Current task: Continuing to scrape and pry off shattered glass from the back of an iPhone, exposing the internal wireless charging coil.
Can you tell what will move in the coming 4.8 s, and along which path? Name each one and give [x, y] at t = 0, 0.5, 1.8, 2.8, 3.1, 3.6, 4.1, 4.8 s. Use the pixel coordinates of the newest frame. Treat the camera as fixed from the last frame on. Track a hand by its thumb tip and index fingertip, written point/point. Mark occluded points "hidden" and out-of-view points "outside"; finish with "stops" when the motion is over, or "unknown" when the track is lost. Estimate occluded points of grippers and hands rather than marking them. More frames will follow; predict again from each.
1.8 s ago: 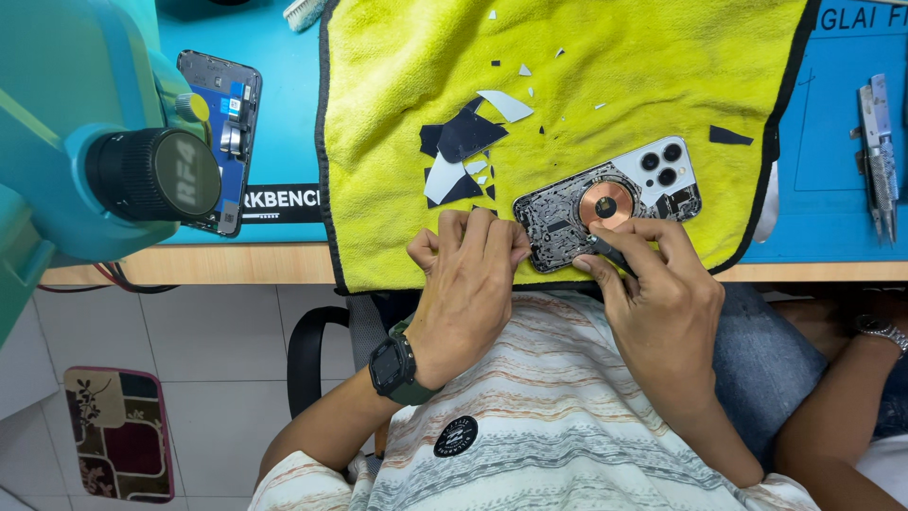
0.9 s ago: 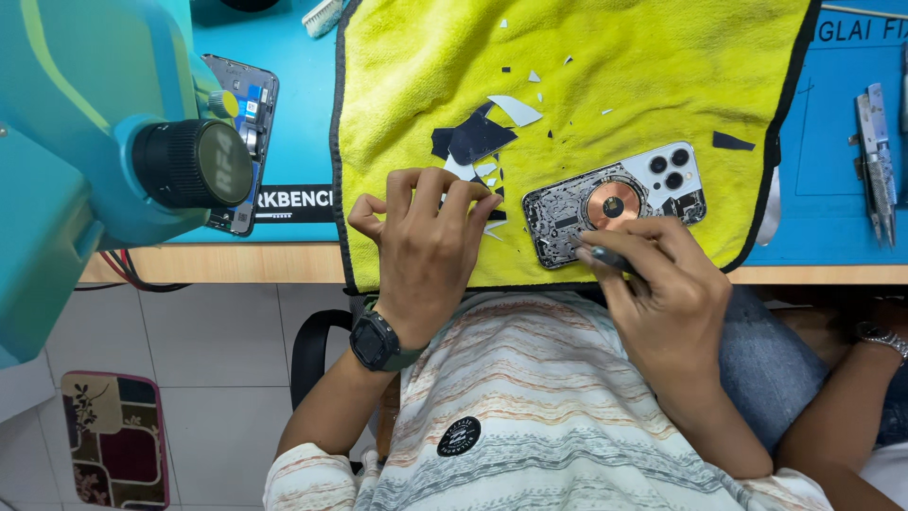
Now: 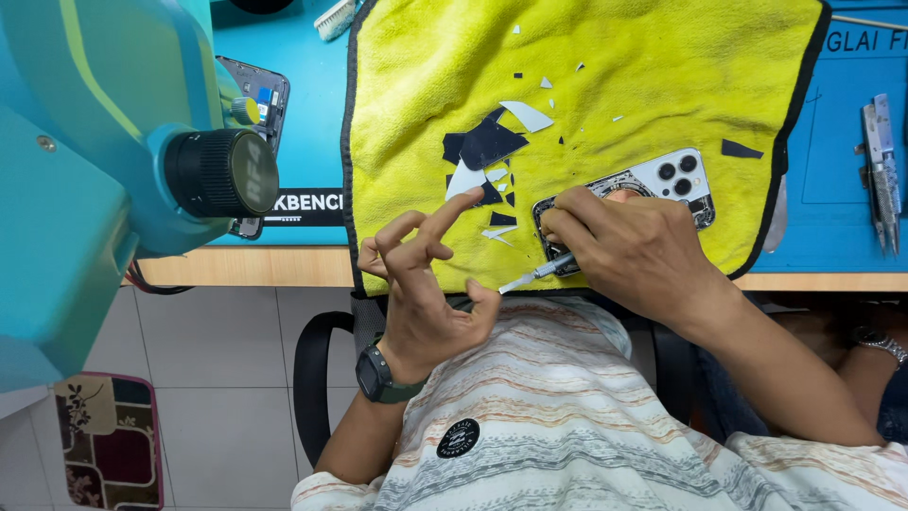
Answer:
metal-handled scraper knife: [565, 261] [665, 250] [834, 223] [711, 278] [707, 272] [728, 288] [725, 285] [704, 267]
left hand: [466, 287]/[455, 229] [548, 245]/[550, 249] [489, 154]/[505, 145] [651, 234]/[663, 221] [646, 239]/[659, 222] [643, 246]/[659, 224] stops
right hand: [602, 200]/[562, 222] [653, 203]/[641, 209] [786, 212]/[830, 177] [715, 287]/[698, 244] [716, 286]/[695, 240] [711, 278]/[696, 235] [706, 278]/[690, 226] [693, 293]/[674, 210]

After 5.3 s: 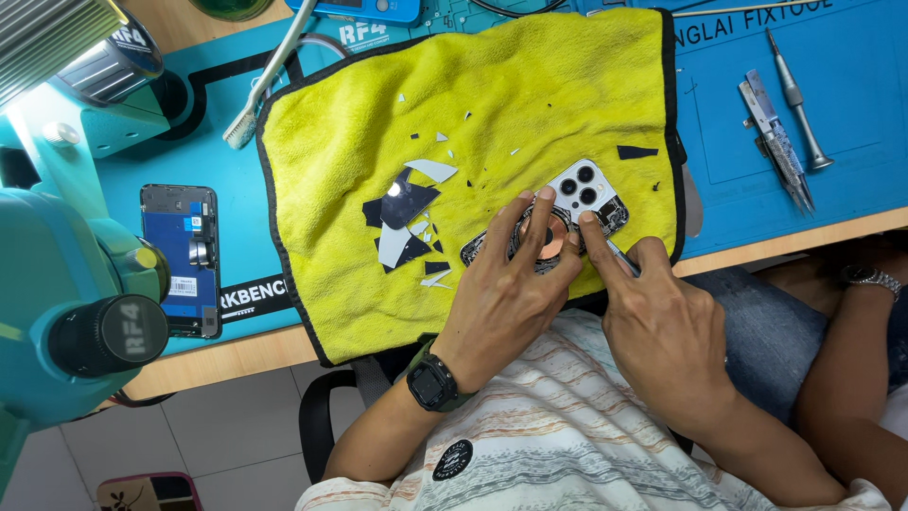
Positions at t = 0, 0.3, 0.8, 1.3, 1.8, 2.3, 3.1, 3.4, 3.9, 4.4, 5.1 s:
metal-handled scraper knife: [630, 264] [630, 264] [631, 264] [630, 264] [698, 234] [702, 235] [688, 234] [724, 198] [853, 255] [800, 186] [743, 197]
back glass piece with camera holes: [580, 186] [580, 186] [580, 186] [580, 186] [580, 186] [591, 183] [532, 136] [467, 149] stops
left hand: [558, 264]/[572, 239] [555, 263]/[571, 238] [555, 265]/[571, 240] [554, 266]/[572, 239] [596, 261]/[581, 223] [585, 212]/[600, 180] [517, 150]/[529, 131] [444, 150]/[450, 121] [476, 299]/[442, 286] [535, 284]/[532, 251] [538, 278]/[526, 254]
right hand: [629, 297]/[585, 220] [630, 295]/[587, 221] [630, 294]/[587, 221] [631, 297]/[587, 221] [685, 234]/[690, 179] [667, 229]/[681, 178] [647, 232]/[666, 182] [724, 203]/[751, 142] [873, 287]/[884, 191] [760, 193]/[726, 193] [679, 209]/[720, 188]

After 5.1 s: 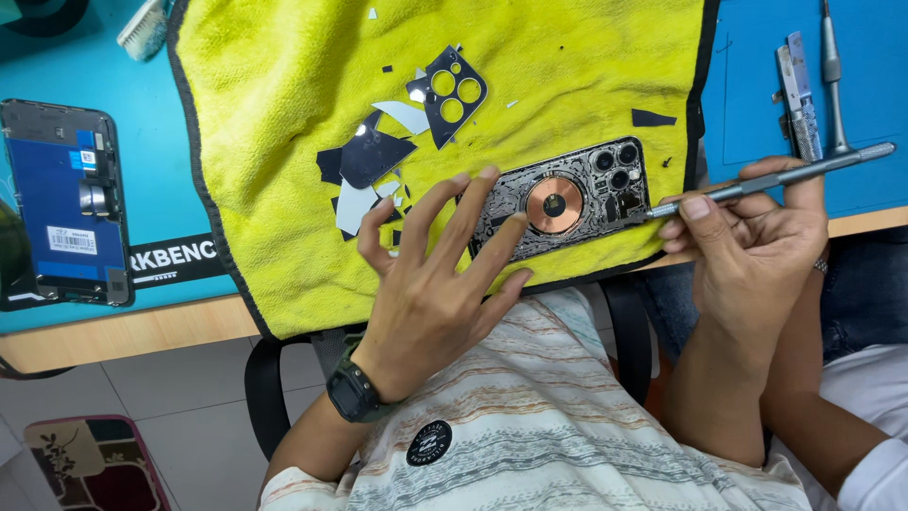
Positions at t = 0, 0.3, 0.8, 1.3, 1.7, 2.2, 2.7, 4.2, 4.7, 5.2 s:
metal-handled scraper knife: [766, 182] [759, 186] [746, 197] [739, 205] [740, 208] [733, 214] [719, 221] [701, 227] [697, 235] [688, 238]
left hand: [529, 257]/[517, 229] [507, 245]/[508, 255] [523, 245]/[506, 267] [523, 242]/[502, 277] [526, 243]/[502, 274] [526, 243]/[502, 269] [529, 243]/[499, 271] [530, 245]/[491, 276] [522, 249]/[502, 267] [514, 242]/[495, 272]
right hand: [692, 187]/[741, 168] [675, 194]/[728, 183] [669, 203]/[724, 193] [659, 211]/[711, 202] [666, 213]/[722, 206] [661, 213]/[717, 204] [641, 222]/[695, 217] [623, 220]/[683, 221] [624, 223]/[685, 230] [613, 226]/[673, 233]

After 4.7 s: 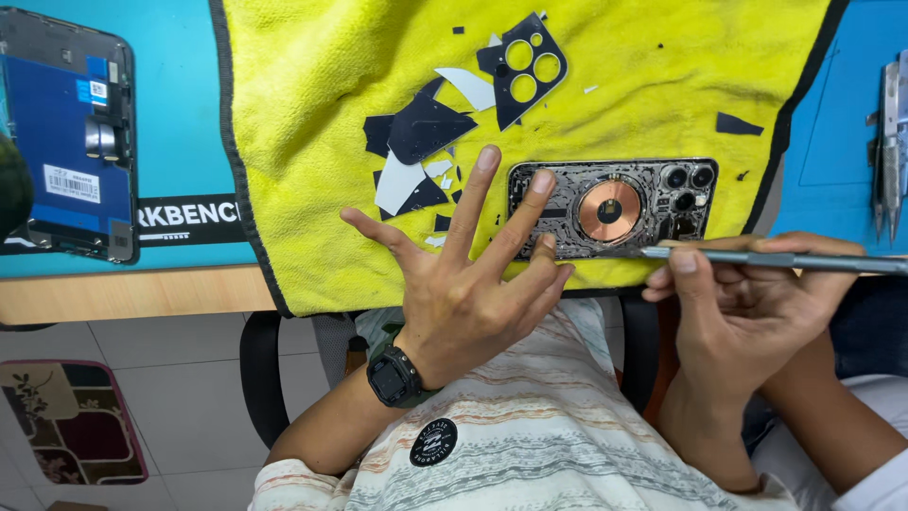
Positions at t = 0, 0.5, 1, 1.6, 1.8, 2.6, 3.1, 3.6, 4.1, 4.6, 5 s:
iPhone with exposed copper charging coil: [610, 210] [603, 212] [607, 214] [600, 214] [598, 216] [600, 216] [600, 219] [597, 228] [596, 230] [589, 233] [583, 232]
metal-handled scraper knife: [777, 260] [767, 262] [769, 264] [748, 249] [744, 255] [738, 256] [745, 275] [862, 326] [861, 344] [805, 291] [670, 282]
left hand: [572, 251]/[547, 269] [565, 244]/[540, 273] [552, 254]/[541, 283] [542, 237]/[538, 279] [541, 238]/[534, 282] [592, 262]/[536, 271] [578, 254]/[534, 274] [566, 271]/[569, 278] [566, 257]/[549, 271] [423, 198]/[408, 207] [520, 267]/[503, 220]
right hand: [691, 236]/[763, 252] [679, 238]/[750, 254] [683, 237]/[753, 257] [658, 237]/[720, 248] [654, 238]/[718, 247] [649, 242]/[718, 246] [652, 248]/[719, 264] [889, 390]/[868, 353] [844, 376]/[855, 330] [807, 317]/[818, 312] [660, 263]/[586, 267]

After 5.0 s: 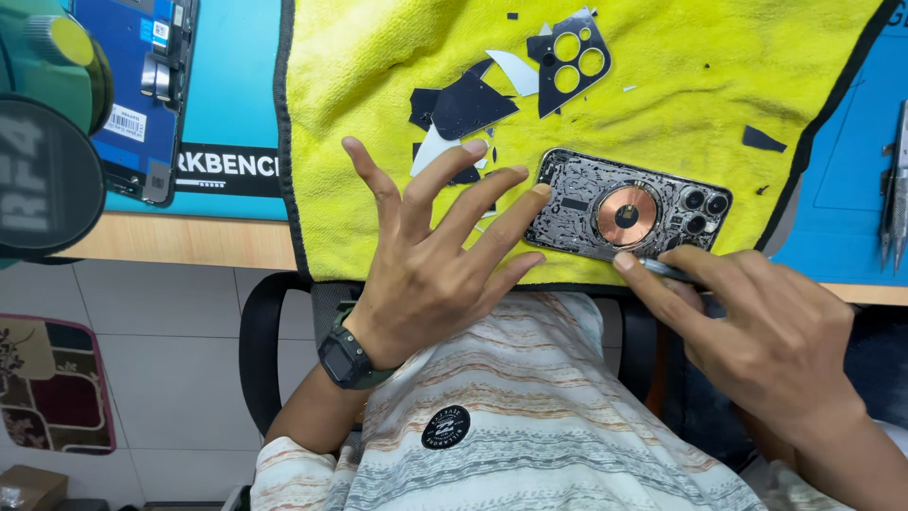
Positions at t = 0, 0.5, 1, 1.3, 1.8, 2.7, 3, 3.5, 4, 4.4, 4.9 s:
iPhone with exposed copper charging coil: [627, 214] [616, 209] [612, 210] [614, 210] [614, 211] [607, 212] [606, 211] [609, 212] [614, 211] stops
metal-handled scraper knife: [695, 281] [684, 274] [672, 271] [675, 267] [695, 273] [686, 268] [693, 269] [674, 285] [666, 287] [680, 303] [688, 280]
left hand: [555, 248]/[546, 199] [545, 236]/[573, 149] [549, 230]/[556, 143] [552, 229]/[559, 147] [549, 227]/[560, 161] [594, 239]/[542, 142] [598, 241]/[537, 136] [599, 245]/[538, 138] [591, 235]/[541, 136] [593, 249]/[545, 145] [595, 247]/[548, 138]
right hand: [686, 263]/[614, 259] [644, 258]/[584, 245] [633, 252]/[564, 238] [628, 252]/[562, 236] [648, 270]/[585, 244] [629, 253]/[569, 239] [638, 255]/[573, 237] [612, 260]/[568, 235] [594, 251]/[567, 231] [610, 278]/[576, 242] [638, 266]/[578, 240]

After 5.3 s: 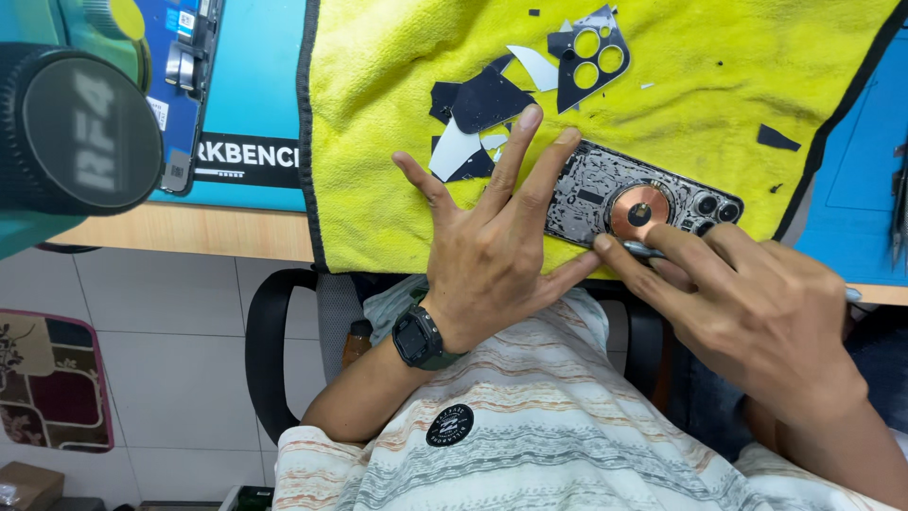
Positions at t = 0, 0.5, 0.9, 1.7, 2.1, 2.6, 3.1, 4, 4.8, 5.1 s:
metal-handled scraper knife: [717, 267] [720, 263] [691, 247] [741, 262] [704, 254] [714, 263] [727, 262] [704, 258] [702, 259] [693, 258]
left hand: [616, 238]/[572, 138] [616, 245]/[574, 140] [608, 243]/[570, 140] [620, 243]/[577, 136] [605, 244]/[580, 144] [600, 236]/[594, 135] [608, 240]/[598, 138] [591, 231]/[598, 139] [585, 231]/[594, 139] [579, 230]/[594, 140]
right hand: [647, 253]/[600, 239] [655, 250]/[601, 242] [635, 240]/[581, 237] [686, 245]/[611, 237] [647, 243]/[584, 236] [666, 253]/[595, 240] [663, 258]/[603, 241] [656, 249]/[592, 239] [640, 250]/[591, 238] [637, 243]/[585, 232]

